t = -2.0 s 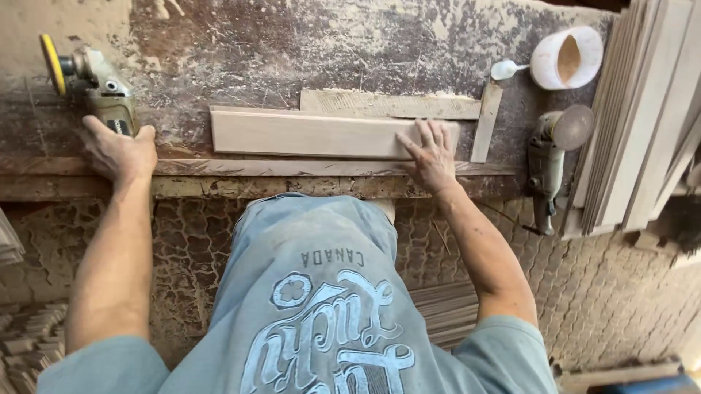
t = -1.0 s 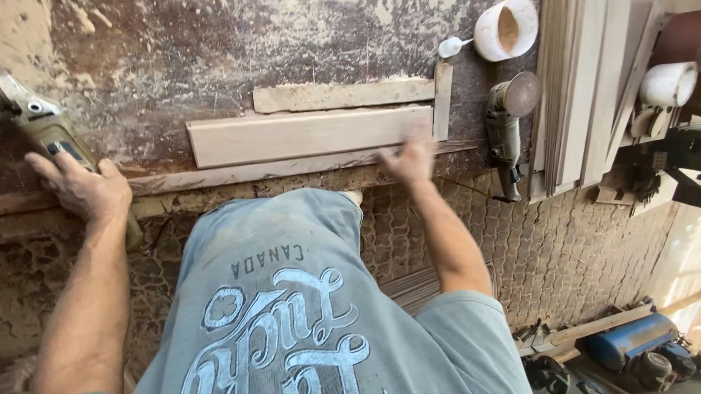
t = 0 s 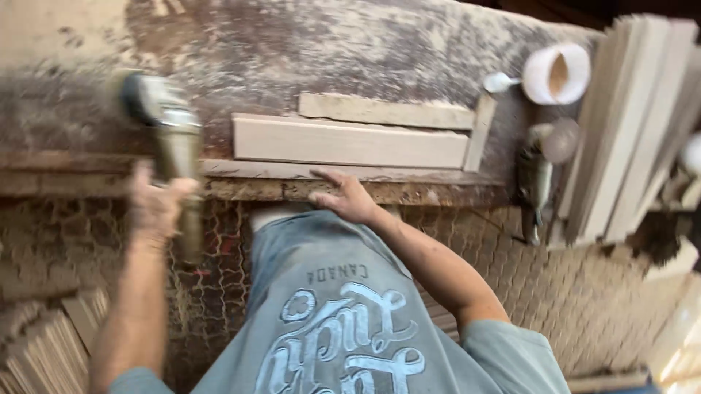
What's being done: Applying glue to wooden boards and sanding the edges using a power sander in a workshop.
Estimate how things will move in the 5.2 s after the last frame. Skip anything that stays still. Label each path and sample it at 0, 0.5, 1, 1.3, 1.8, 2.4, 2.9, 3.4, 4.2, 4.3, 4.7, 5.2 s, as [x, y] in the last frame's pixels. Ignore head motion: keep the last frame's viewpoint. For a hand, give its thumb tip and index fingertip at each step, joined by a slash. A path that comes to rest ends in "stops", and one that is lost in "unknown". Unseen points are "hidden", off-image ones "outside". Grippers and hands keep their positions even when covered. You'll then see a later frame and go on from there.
olive power sander with yellow-rimmed disc: [177, 148] [422, 189] [433, 219] [335, 187] [256, 198] [171, 211] stops
pale grooved wooden board: [350, 143] [350, 143] [350, 143] [350, 143] [350, 143] [350, 143] [361, 156] [363, 156] [364, 157] [365, 157] [364, 157] [359, 152]
small white glue bottle: [497, 82] [497, 82] [497, 82] [497, 82] [497, 82] [361, 175] [248, 225] [236, 221] [221, 223] [222, 223] [227, 218] [216, 235]
left hand: [189, 185]/[162, 156] [395, 249]/[370, 240] [394, 231]/[393, 205] [338, 227]/[337, 191] [154, 141]/[156, 151] [373, 187]/[357, 178] [304, 198]/[302, 211] [292, 194]/[293, 207] [281, 192]/[284, 206] [282, 192]/[285, 207] [283, 190]/[285, 202] [281, 205]/[277, 204]
right hand: [309, 199]/[308, 171] [423, 184]/[411, 167] [452, 203]/[433, 195] [352, 200]/[358, 180] [493, 96]/[525, 93] [386, 177]/[386, 156] [384, 173]/[396, 168] [387, 172]/[403, 170] [390, 172]/[407, 170] [390, 172]/[407, 170] [390, 172]/[407, 170] [396, 162]/[407, 127]

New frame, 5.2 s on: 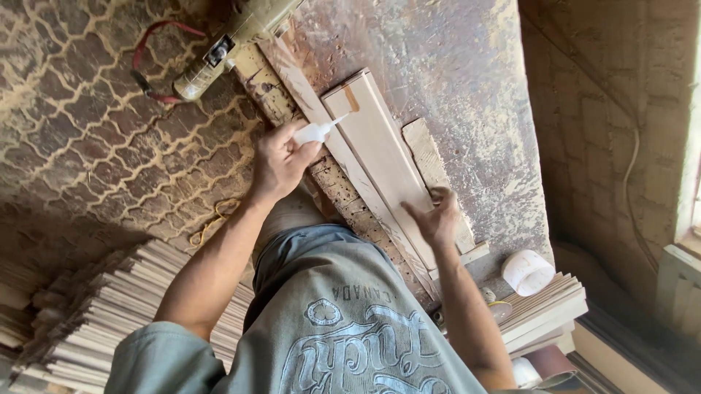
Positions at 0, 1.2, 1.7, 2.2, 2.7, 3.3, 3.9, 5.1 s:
pale grooved wooden board: [390, 170] [379, 184] [400, 181] [414, 174] [414, 174] [414, 174] [418, 165] [420, 172]
small white glue bottle: [312, 134] [292, 140] [298, 132] [351, 144] [454, 228] [341, 175] [236, 113] [338, 101]
left hand: [315, 144]/[309, 137] [297, 145]/[289, 143] [312, 143]/[304, 123] [335, 157]/[336, 129] [393, 220]/[423, 191] [335, 190]/[340, 163] [246, 127]/[240, 105] [364, 103]/[354, 108]
right hand: [401, 206]/[432, 192] [369, 213]/[388, 180] [416, 191]/[421, 173] [414, 205]/[429, 195] [483, 242]/[485, 239] [517, 240]/[521, 248] [317, 130]/[370, 121] [420, 171]/[449, 176]

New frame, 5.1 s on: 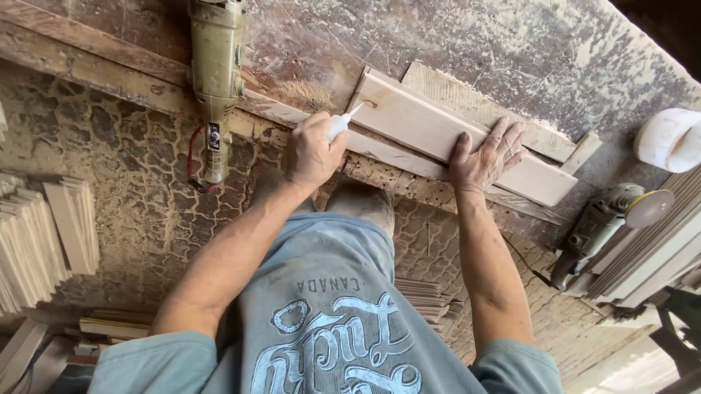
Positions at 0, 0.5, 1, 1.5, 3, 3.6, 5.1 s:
olive power sander with yellow-rimmed disc: [216, 57] [216, 57] [216, 57] [216, 57] [252, 36] [327, 167] [417, 185]
pale grooved wooden board: [460, 138] [460, 138] [457, 140] [410, 126] [461, 144] stops
small white glue bottle: [336, 126] [336, 125] [344, 125] [286, 117] [654, 142] stops
left hand: [342, 129]/[335, 140] [345, 125]/[338, 143] [350, 128]/[348, 138] [304, 136]/[293, 132] [268, 85]/[227, 69] [296, 178]/[320, 145] [385, 230]/[368, 242]
right hand: [461, 135]/[504, 117] [459, 135]/[502, 118] [454, 136]/[498, 120] [401, 116]/[448, 96] [590, 153]/[621, 159] [345, 209]/[345, 171] [402, 188]/[400, 174]

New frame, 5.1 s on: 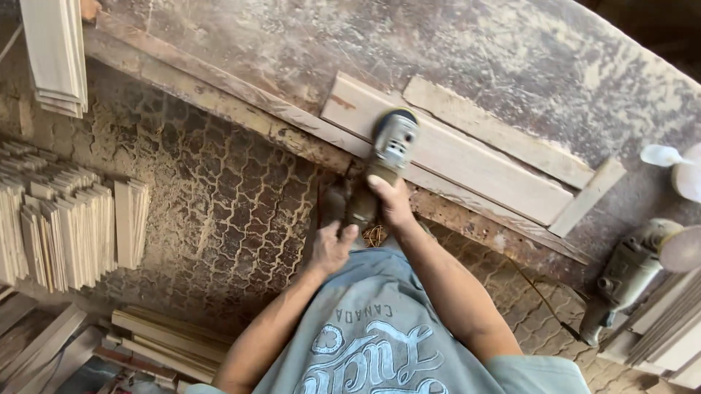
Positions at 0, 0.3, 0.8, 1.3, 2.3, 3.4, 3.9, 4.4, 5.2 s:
olive power sander with yellow-rimmed disc: [378, 175] [304, 133] [336, 141] [524, 249] [323, 143] [430, 225] [316, 168] [483, 243] [438, 216]
left hand: [361, 227]/[349, 242] [307, 202]/[314, 234] [322, 204]/[325, 232] [472, 273]/[447, 269] [319, 216]/[309, 236] [385, 258]/[364, 260] [292, 212]/[303, 240] [433, 271]/[418, 256] [394, 212]/[390, 196]
right hand: [368, 180]/[371, 169] [295, 157]/[304, 141] [318, 158]/[325, 148] [505, 249]/[504, 240] [323, 170]/[326, 160] [410, 220]/[411, 212] [288, 170]/[300, 156] [469, 227]/[465, 218] [449, 260]/[449, 190]

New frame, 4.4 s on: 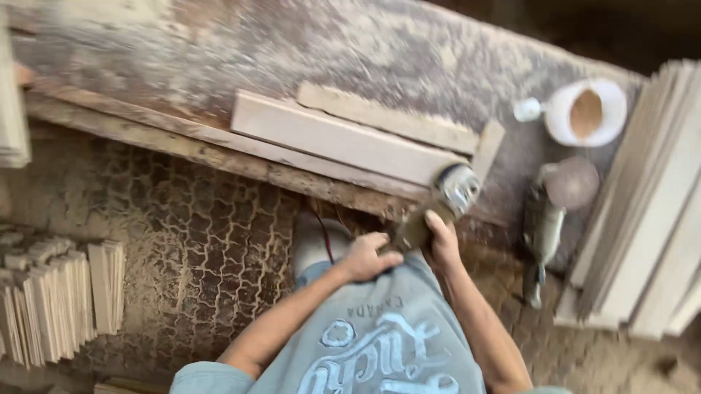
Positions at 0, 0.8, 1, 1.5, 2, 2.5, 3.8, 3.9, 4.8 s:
olive power sander with yellow-rimmed disc: [433, 217] [358, 157] [401, 206] [341, 163] [343, 143] [324, 151] [323, 178] [310, 178] [163, 164]
pale grooved wooden board: [348, 142] [348, 142] [389, 133] [329, 113] [51, 23] hidden hidden hidden hidden
pale grooved wooden board: hidden hidden hidden hidden hidden [630, 199] [650, 202] [614, 192] [409, 120]
left hand: [401, 260]/[388, 251] [347, 197]/[343, 186] [341, 101]/[327, 59] [259, 110]/[251, 124] [14, 68]/[24, 88] [221, 85]/[252, 75] [324, 188]/[329, 148] [308, 189]/[321, 164] [172, 177]/[188, 151]
right hand: [429, 214]/[426, 207] [382, 214]/[379, 160] [421, 227]/[423, 197] [373, 180]/[372, 161] [365, 169]/[361, 165] [304, 144]/[335, 130] [575, 282]/[629, 292] [549, 284]/[608, 290] [387, 180]/[387, 180]

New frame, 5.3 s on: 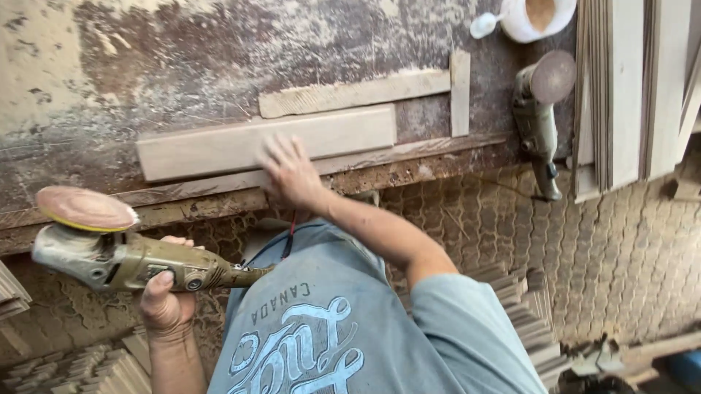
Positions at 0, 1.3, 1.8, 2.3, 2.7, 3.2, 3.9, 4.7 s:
olive power sander with yellow-rimmed disc: [148, 263] [143, 204] [100, 197] [109, 196] [133, 186] [254, 187] stops
pale grooved wooden board: [268, 143] [280, 142] [262, 146] [309, 145] [294, 143] stops
small white glue bottle: [483, 24] [483, 24] [483, 24] [483, 24] [483, 24] [439, 130] [423, 149] [428, 144]
left hand: [167, 275]/[162, 234] [144, 229]/[173, 205] [123, 215]/[137, 208] [133, 220]/[145, 222] [223, 242]/[220, 243] [436, 163]/[419, 152] [432, 149]/[422, 157] [435, 144]/[427, 156]
right hand: [260, 185]/[258, 151] [230, 199]/[209, 184] [153, 193]/[137, 178] [240, 190]/[226, 177] [463, 50]/[496, 35] [435, 137]/[438, 127] [477, 147]/[481, 157] [477, 140]/[480, 154]

